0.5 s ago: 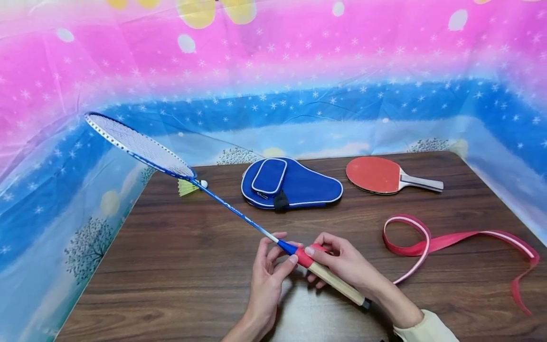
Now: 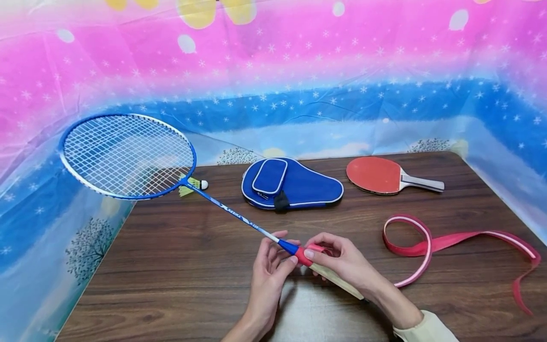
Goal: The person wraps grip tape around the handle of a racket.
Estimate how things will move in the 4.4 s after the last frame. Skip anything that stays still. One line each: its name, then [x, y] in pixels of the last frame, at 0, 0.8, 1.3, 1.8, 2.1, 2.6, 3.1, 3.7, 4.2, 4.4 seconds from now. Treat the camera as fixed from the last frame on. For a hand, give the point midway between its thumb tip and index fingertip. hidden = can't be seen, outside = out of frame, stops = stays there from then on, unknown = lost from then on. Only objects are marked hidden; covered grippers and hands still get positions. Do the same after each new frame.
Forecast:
blue and white badminton racket: [185, 182] [185, 183] [185, 188] [182, 192] [181, 192] [178, 192] [179, 194] [181, 186] [188, 170] [194, 164]

